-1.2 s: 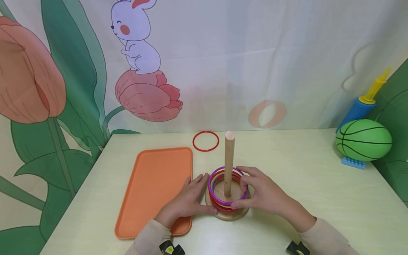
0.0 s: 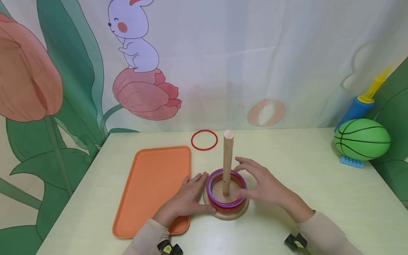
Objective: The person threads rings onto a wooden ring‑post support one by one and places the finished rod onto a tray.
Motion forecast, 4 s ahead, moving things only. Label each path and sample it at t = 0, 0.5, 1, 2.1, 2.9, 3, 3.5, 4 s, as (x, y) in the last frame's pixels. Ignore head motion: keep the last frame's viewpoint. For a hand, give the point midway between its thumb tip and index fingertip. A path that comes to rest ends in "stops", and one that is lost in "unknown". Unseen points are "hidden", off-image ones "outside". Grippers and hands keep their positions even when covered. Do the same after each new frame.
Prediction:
red plastic ring: (204, 140) (204, 140) (204, 140) (235, 156) (234, 151) (233, 151) (236, 141) (239, 122)
right hand: (231, 177) (224, 153) (215, 148) (238, 163) (241, 159) (241, 159) (243, 150) (247, 135)

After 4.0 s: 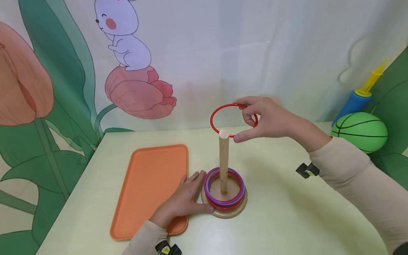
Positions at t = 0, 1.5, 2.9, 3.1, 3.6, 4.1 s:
red plastic ring: (234, 120) (224, 149) (223, 173) (223, 175) (224, 179) (224, 183)
right hand: (243, 132) (239, 161) (236, 184) (235, 185) (234, 189) (234, 192)

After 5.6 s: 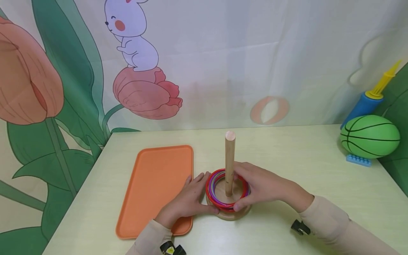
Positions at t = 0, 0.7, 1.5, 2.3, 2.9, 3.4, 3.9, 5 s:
purple plastic ring: (229, 187) (229, 187) (229, 187) (229, 187) (229, 187) (229, 187) (229, 188) (244, 175)
red plastic ring: (227, 188) (227, 188) (227, 188) (227, 188) (227, 188) (227, 188) (227, 188) (242, 176)
wooden ring post with round base: (229, 180) (229, 180) (229, 180) (229, 180) (229, 180) (229, 180) (229, 180) (244, 168)
orange rectangular tray: (158, 188) (158, 188) (158, 188) (158, 188) (158, 188) (158, 188) (158, 189) (179, 188)
right hand: (227, 188) (233, 177) unknown

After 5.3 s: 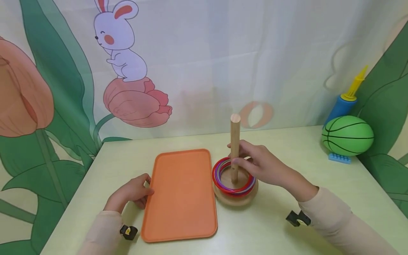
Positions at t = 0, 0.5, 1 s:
orange rectangular tray: (182, 192) (206, 192) hidden
left hand: (157, 184) (179, 182) unknown

